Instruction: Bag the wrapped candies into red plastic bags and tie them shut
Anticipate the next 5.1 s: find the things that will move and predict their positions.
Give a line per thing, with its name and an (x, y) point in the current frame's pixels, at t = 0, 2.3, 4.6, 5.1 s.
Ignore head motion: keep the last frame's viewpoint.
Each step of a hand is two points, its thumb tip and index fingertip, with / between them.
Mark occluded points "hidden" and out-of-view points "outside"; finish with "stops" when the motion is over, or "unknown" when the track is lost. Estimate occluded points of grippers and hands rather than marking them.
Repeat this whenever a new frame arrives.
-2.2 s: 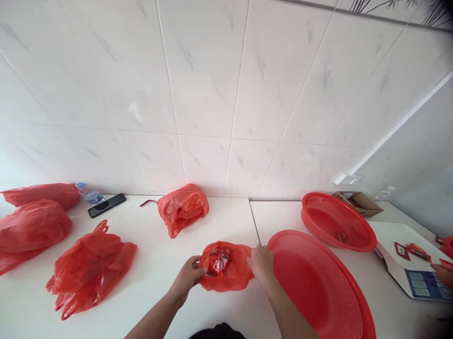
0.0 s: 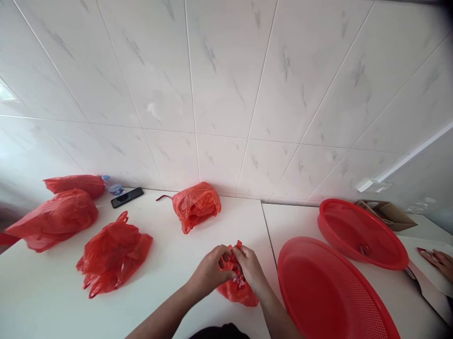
red plastic bag: (236, 281) (230, 276) (149, 225) (149, 225)
left hand: (227, 273)/(229, 260) (227, 275)/(229, 274) (176, 232)/(181, 222) (203, 217)/(205, 205)
right hand: (233, 246)/(234, 259) (239, 274)/(235, 274) unknown

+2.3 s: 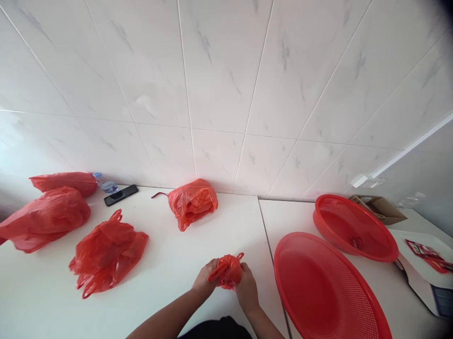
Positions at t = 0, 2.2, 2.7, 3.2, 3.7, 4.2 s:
red plastic bag: (227, 271) (144, 223) stops
red plastic bag: hidden hidden hidden hidden (220, 241) (240, 267)
bundle of red plastic bags: (193, 202) (193, 202) (193, 199) (200, 213) (200, 217) (204, 205)
left hand: (224, 271)/(226, 269) (172, 229)/(177, 220) (199, 214)/(201, 202) (202, 243)/(208, 226) (206, 247)/(217, 239) (205, 224)/(210, 207)

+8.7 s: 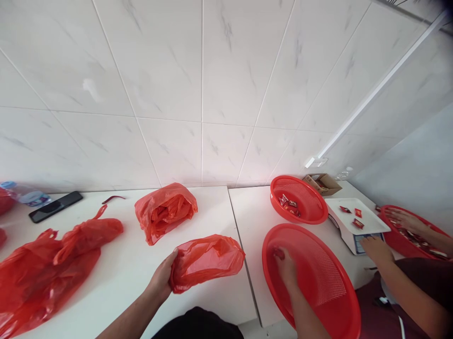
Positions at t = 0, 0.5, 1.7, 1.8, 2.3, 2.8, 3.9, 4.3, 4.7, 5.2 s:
red plastic bag: (207, 262) (206, 260) (200, 261) (199, 260) (198, 260) (196, 261) (191, 263) (192, 248) (191, 261) (177, 287)
handful of wrapped candies: hidden (237, 262) (201, 256) (201, 256) (201, 256) (201, 256) (201, 256) (197, 244) (201, 254) hidden
red and white wrapped candy: hidden (277, 259) (277, 259) (277, 259) (276, 253) (276, 248) hidden hidden hidden hidden
left hand: (181, 250)/(183, 253) (184, 248)/(188, 252) (186, 259)/(185, 253) (186, 258)/(184, 253) (183, 258)/(181, 251) (180, 261)/(178, 253) (173, 272)/(166, 255) (162, 240)/(169, 221) (148, 254)/(156, 242) (135, 277)/(142, 245)

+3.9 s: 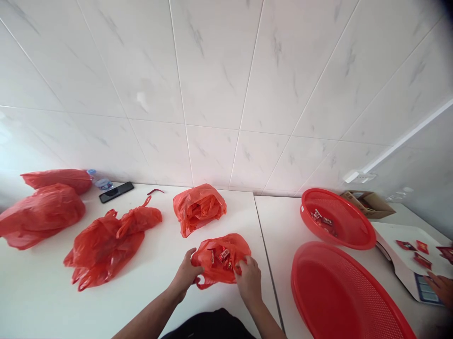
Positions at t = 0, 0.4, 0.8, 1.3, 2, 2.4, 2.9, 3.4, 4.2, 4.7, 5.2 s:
red plastic bag: (221, 261) (230, 245) (227, 257) (213, 279) (220, 265) (223, 250) (219, 247) (226, 254) (228, 254) (227, 250) (226, 262)
handful of wrapped candies: (223, 257) (226, 244) (229, 254) hidden hidden hidden hidden hidden hidden hidden hidden
left hand: (206, 265)/(198, 248) (204, 232)/(209, 216) (190, 243)/(196, 233) (180, 260)/(184, 233) (208, 249)/(212, 254) (209, 231)/(220, 237) (223, 232)/(215, 236) (230, 232)/(237, 230) (233, 232)/(238, 236) (217, 234)/(222, 231) (203, 255)/(205, 249)
right hand: (235, 264)/(236, 268) (278, 241)/(273, 244) (268, 255)/(265, 254) (259, 279)/(263, 251) (241, 251)/(233, 250) (248, 234)/(240, 239) (219, 245)/(231, 220) (227, 231)/(229, 235) (234, 239)/(232, 232) (247, 234)/(245, 231) (257, 251)/(258, 247)

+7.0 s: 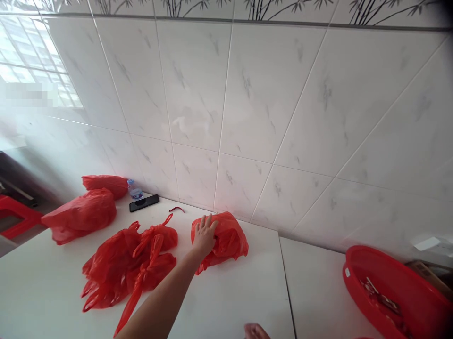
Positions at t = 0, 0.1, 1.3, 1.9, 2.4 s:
red plastic bag: hidden hidden (245, 296) (235, 315) (239, 315)
bundle of red plastic bags: (221, 239) (221, 239) (219, 228) (217, 235) (217, 235)
left hand: (210, 240)/(218, 224) (211, 238)/(218, 220) (221, 228)/(224, 211) (233, 300)/(237, 311) (232, 302)/(226, 302)

